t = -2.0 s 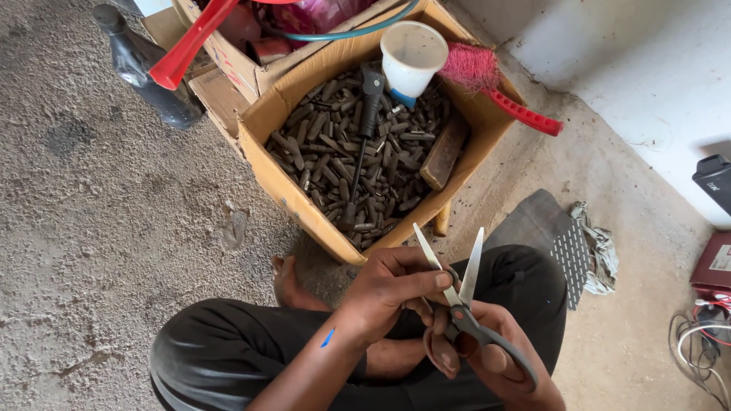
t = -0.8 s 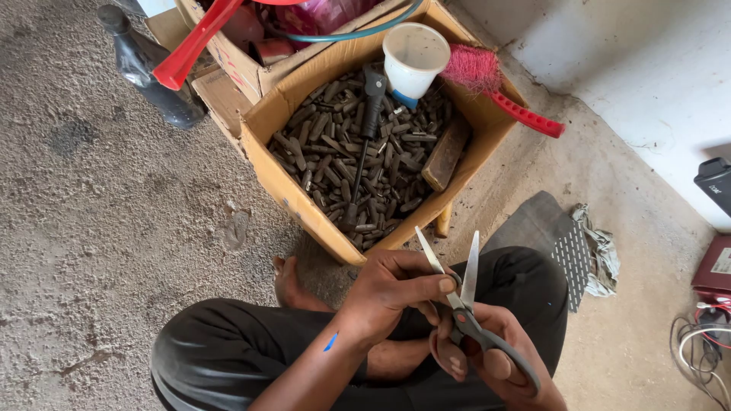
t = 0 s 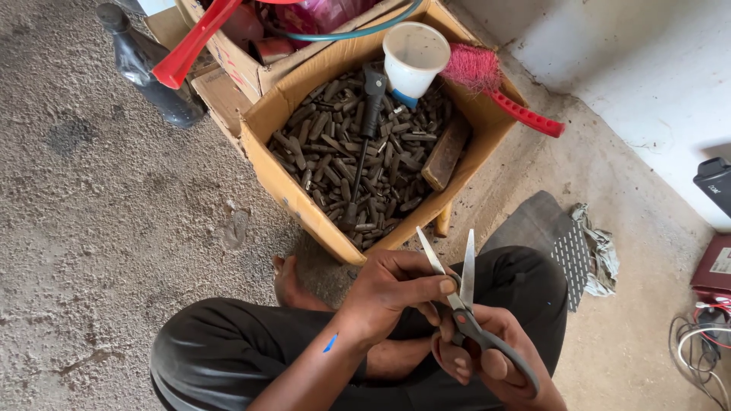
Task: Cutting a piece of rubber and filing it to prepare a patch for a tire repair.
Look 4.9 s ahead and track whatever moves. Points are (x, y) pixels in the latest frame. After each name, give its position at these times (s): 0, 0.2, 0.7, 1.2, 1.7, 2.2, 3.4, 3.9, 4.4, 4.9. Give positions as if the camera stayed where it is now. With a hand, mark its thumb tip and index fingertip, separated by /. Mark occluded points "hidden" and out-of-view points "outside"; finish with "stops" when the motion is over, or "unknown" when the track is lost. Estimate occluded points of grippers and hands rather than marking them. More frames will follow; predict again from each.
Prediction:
scissors with dark grey handles: (463, 316) (463, 316) (463, 316) (462, 316) (462, 317) (462, 316) (453, 314) stops
left hand: (447, 281)/(454, 281) (446, 280)/(453, 280) (446, 280)/(453, 281) (446, 281)/(451, 283) (446, 282)/(451, 283) (446, 282)/(451, 283) (446, 287)/(449, 279) (446, 284)/(448, 276) (439, 271)/(444, 265) (440, 263)/(442, 257)
right hand: (503, 354)/(447, 339) (500, 350)/(448, 337) (497, 353)/(448, 340) (495, 349)/(449, 338) (492, 356)/(447, 339) (486, 353)/(449, 341) (475, 357)/(426, 322) (468, 352)/(426, 319) stops

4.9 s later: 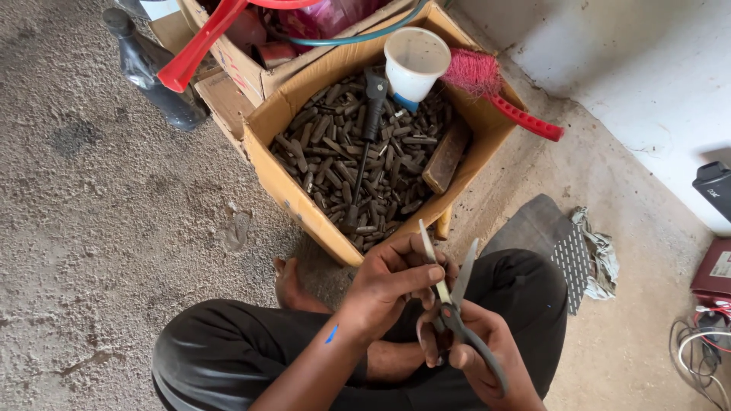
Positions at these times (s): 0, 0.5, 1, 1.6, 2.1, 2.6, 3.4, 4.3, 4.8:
scissors with dark grey handles: (449, 312) (449, 308) (453, 311) (449, 325) (435, 334) (455, 325) (462, 316) (455, 318) (450, 314)
small dark rubber piece: (444, 274) (444, 277) (447, 274) (439, 285) (405, 252) (413, 256) (426, 272) (441, 279) (443, 278)
left hand: (436, 265)/(439, 259) (438, 272)/(442, 252) (437, 266)/(443, 252) (432, 282)/(443, 275) (404, 259)/(408, 243) (407, 256)/(406, 243) (421, 275)/(419, 265) (439, 281)/(445, 268) (446, 282)/(441, 265)
right hand: (463, 348)/(423, 317) (453, 341)/(424, 305) (462, 350)/(426, 313) (454, 370)/(424, 317) (438, 379)/(413, 343) (452, 367)/(430, 334) (441, 343)/(444, 315) (436, 343)/(437, 322) (431, 339)/(436, 317)

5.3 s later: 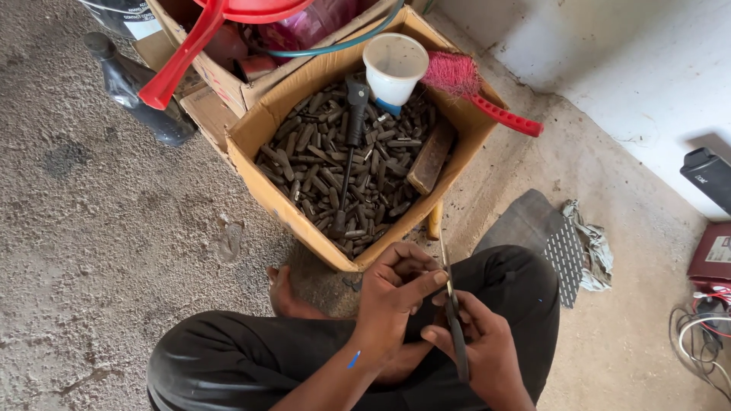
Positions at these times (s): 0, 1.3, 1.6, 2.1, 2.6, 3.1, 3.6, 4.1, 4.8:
left hand: (441, 275)/(429, 261) (438, 285)/(432, 269) (437, 285)/(433, 269) (438, 284)/(432, 267) (438, 285)/(431, 269) (439, 282)/(431, 273) (440, 286)/(432, 275) (442, 284)/(425, 278) (441, 285)/(436, 277)
right hand: (426, 330)/(437, 302) (425, 331)/(456, 293) (422, 331)/(453, 293) (422, 330)/(454, 294) (424, 332)/(461, 296) (429, 327)/(462, 296) (428, 332)/(461, 297) (425, 337)/(458, 298) (434, 338)/(458, 302)

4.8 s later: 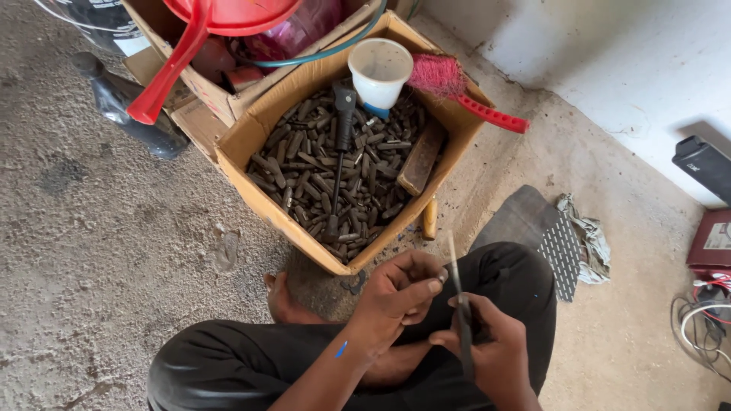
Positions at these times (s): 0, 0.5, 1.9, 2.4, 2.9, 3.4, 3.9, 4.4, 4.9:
scissors with dark grey handles: (463, 306) (484, 313) (457, 304) (457, 305) (457, 304) (464, 306) (458, 305) (453, 296) (451, 292)
small dark rubber piece: (441, 277) (427, 275) (435, 284) (437, 288) (440, 290) (423, 279) (428, 284) (424, 282) (421, 279)
left hand: (435, 283)/(430, 276) (433, 279)/(435, 274) (439, 288)/(442, 284) (443, 290)/(446, 289) (441, 289)/(445, 290) (440, 286)/(440, 282) (440, 291)/(443, 287) (436, 286)/(440, 281) (433, 280)/(435, 276)
right hand: (431, 336)/(454, 300) (457, 341)/(466, 310) (425, 331)/(459, 293) (425, 331)/(458, 295) (436, 319)/(464, 297) (433, 325)/(466, 293) (430, 322)/(462, 292) (431, 308)/(461, 287) (432, 311)/(461, 283)

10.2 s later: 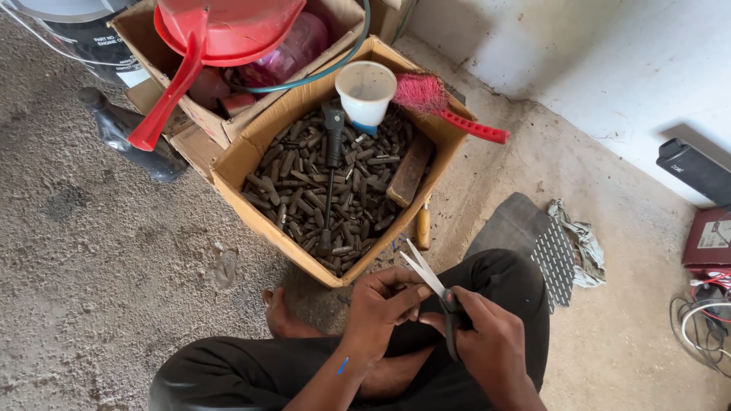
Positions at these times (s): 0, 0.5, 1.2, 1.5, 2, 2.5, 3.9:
right hand: (424, 320)/(451, 291) (420, 324)/(453, 284) (421, 325)/(452, 284) (420, 325)/(451, 285) (420, 325)/(449, 286) (420, 327)/(447, 286) (425, 336)/(444, 294)

